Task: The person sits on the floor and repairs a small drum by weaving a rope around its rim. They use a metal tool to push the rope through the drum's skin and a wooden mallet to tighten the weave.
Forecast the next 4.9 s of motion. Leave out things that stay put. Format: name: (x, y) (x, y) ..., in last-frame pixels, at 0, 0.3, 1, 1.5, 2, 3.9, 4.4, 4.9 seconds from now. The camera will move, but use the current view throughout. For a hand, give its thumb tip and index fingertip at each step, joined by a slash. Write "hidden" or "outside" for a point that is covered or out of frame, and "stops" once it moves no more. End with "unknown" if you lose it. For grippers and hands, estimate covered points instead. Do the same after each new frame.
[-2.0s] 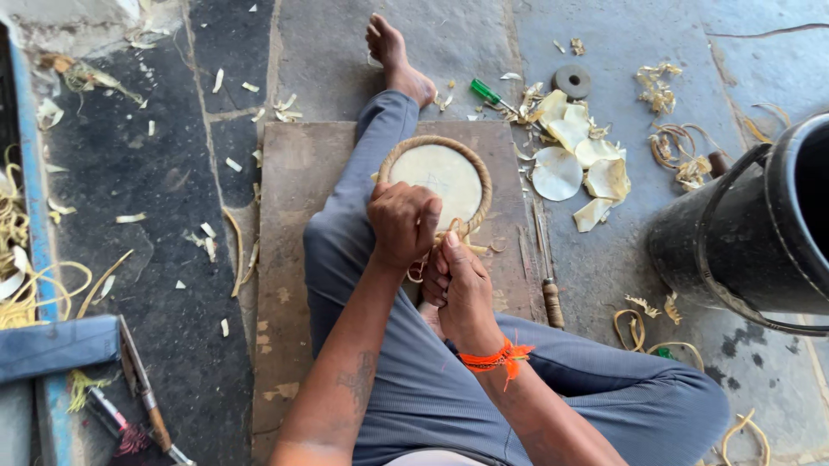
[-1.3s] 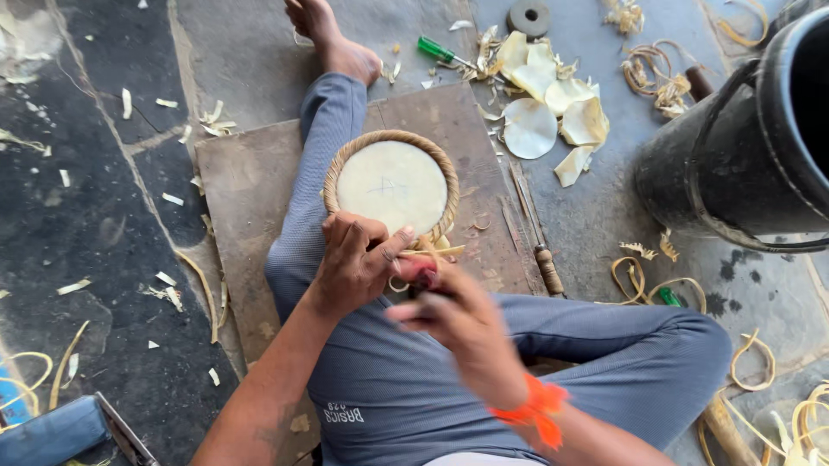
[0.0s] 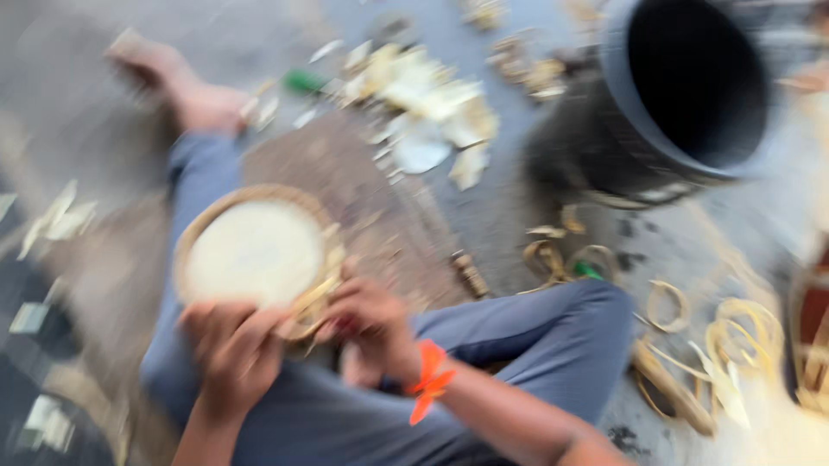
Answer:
small drum with braided rim: (256, 263) (245, 279) (250, 272) (251, 279) (257, 263) (237, 239) (200, 303) (228, 268)
awl with red cloth-wrapped handle: (343, 322) (334, 313) (396, 369) hidden hidden (529, 308) (396, 293) (414, 257)
thin rawhide lacing strip: (306, 317) (297, 327) (329, 346) (300, 349) (321, 330) (286, 319) (261, 369) hidden
left hand: (284, 322)/(281, 316) (275, 338)/(269, 328) (289, 328)/(283, 318) (292, 343)/(284, 327) (297, 322)/(290, 312) (257, 303)/(247, 300) (243, 370)/(227, 362) (158, 444)/(121, 434)
right hand: (327, 332)/(327, 317) (321, 322)/(318, 322) (350, 384)/(363, 371) (350, 344)/(353, 364) (349, 341)/(353, 365) outside (405, 285)/(397, 267) (421, 267)/(433, 246)

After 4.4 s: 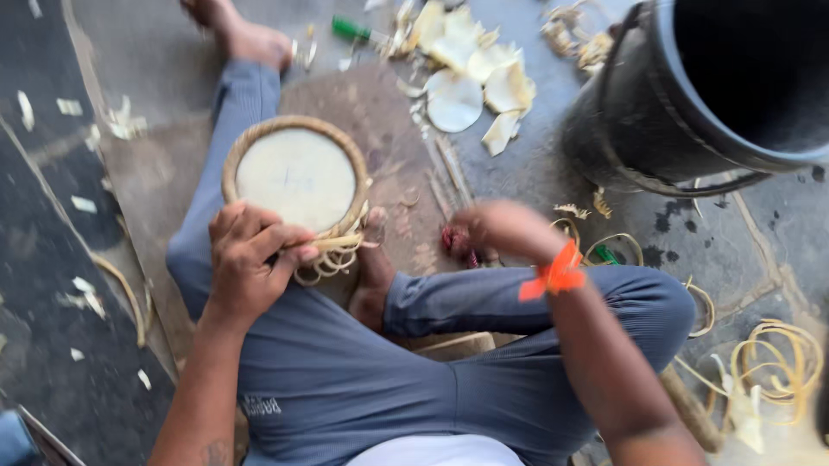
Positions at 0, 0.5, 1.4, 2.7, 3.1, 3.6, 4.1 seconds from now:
small drum with braided rim: (297, 184) (327, 163) (327, 163) (328, 158) (332, 158) (327, 149) (331, 144)
long metal knife: (47, 441) (47, 441) (157, 417) (387, 164) (391, 152) (408, 146) (385, 197)
awl with red cloth-wrapped handle: (457, 242) (473, 228) (423, 258) stops
thin rawhide lacing strip: (326, 259) hidden hidden (365, 234) (377, 228) (375, 225) (377, 217)
left hand: (316, 250)/(307, 237) (241, 275)/(218, 255) (187, 439)/(179, 456) (343, 228)/(326, 234) (356, 226)/(326, 231) (354, 215)/(326, 220) (350, 216)/(335, 215)
right hand: (466, 240)/(463, 223) (477, 240)/(494, 225) (460, 271)/(459, 262) (373, 235)/(378, 214) (378, 223)/(380, 206) (393, 227)/(393, 207) (397, 251)/(386, 219)

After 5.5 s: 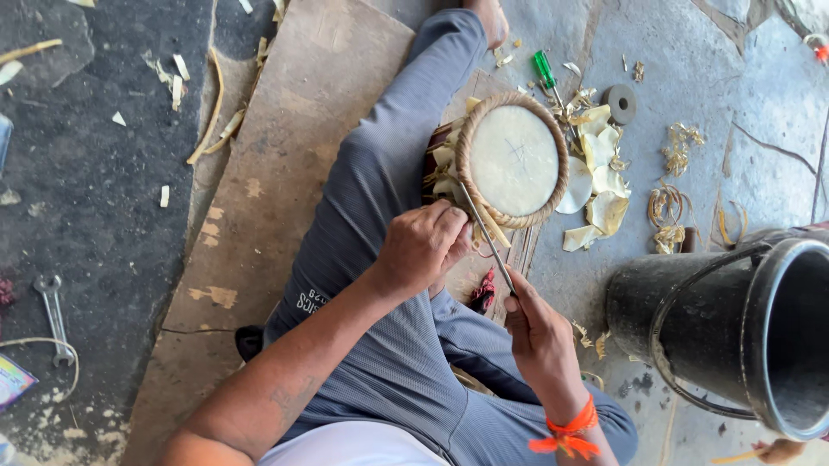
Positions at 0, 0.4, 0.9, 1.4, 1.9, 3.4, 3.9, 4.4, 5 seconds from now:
small drum with braided rim: (510, 160) (511, 157) (514, 164) (511, 161) (515, 160) (491, 158) (534, 169) (506, 168) (460, 155)
long metal knife: (490, 242) (470, 184) (469, 182) (466, 168) (482, 220) hidden (767, 358) (698, 281) (763, 339)
thin rawhide lacing strip: (482, 247) hidden hidden hidden (485, 246) (461, 238) hidden hidden (414, 224)
left hand: (473, 226)/(459, 217) (474, 227)/(461, 216) (472, 227)/(460, 220) (473, 221)/(461, 216) (467, 214)/(456, 216) (446, 213)/(429, 212) (485, 220)/(465, 220) (464, 221)/(448, 218) (408, 208)/(390, 209)
right hand: (509, 294)/(508, 260) (489, 260)/(491, 228) (486, 259)/(487, 235) (480, 239)/(484, 227) (498, 278)/(498, 262) (793, 401)/(793, 391) (711, 416)/(705, 389) (654, 360)/(665, 322) (706, 406)/(703, 407)

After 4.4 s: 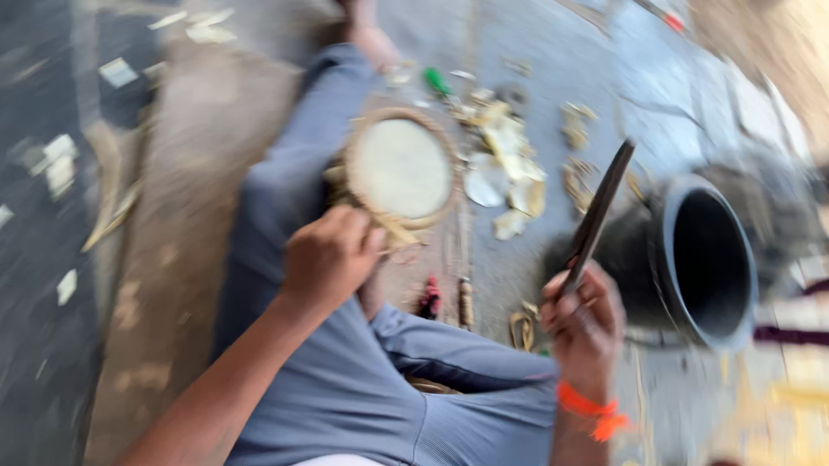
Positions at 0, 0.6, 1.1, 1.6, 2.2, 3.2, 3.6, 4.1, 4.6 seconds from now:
small drum with braided rim: (402, 170) (368, 168) (369, 169) (407, 169) (412, 172) (403, 159) (404, 170) (406, 167) (410, 185)
long metal knife: (596, 220) (682, 251) (727, 267) (487, 285) (411, 261) (388, 198) (372, 199) (360, 193) (386, 234)
thin rawhide lacing strip: hidden (344, 244) (354, 249) (390, 248) (396, 250) (383, 238) (379, 240) (373, 244) (376, 259)
left hand: (380, 229)/(364, 230) (332, 231)/(315, 237) (340, 235)/(329, 235) (376, 231)/(364, 232) (381, 236)/(370, 232) (375, 227)/(366, 225) (374, 230)/(363, 233) (366, 225)/(367, 220) (367, 223)/(367, 224)
right hand: (580, 301)/(583, 265) (672, 324)/(671, 326) (720, 312)/(724, 303) (498, 320)/(498, 296) (441, 311)/(440, 282) (413, 266)/(415, 246) (402, 272)/(405, 252) (394, 280)/(402, 263) (409, 294)/(420, 289)

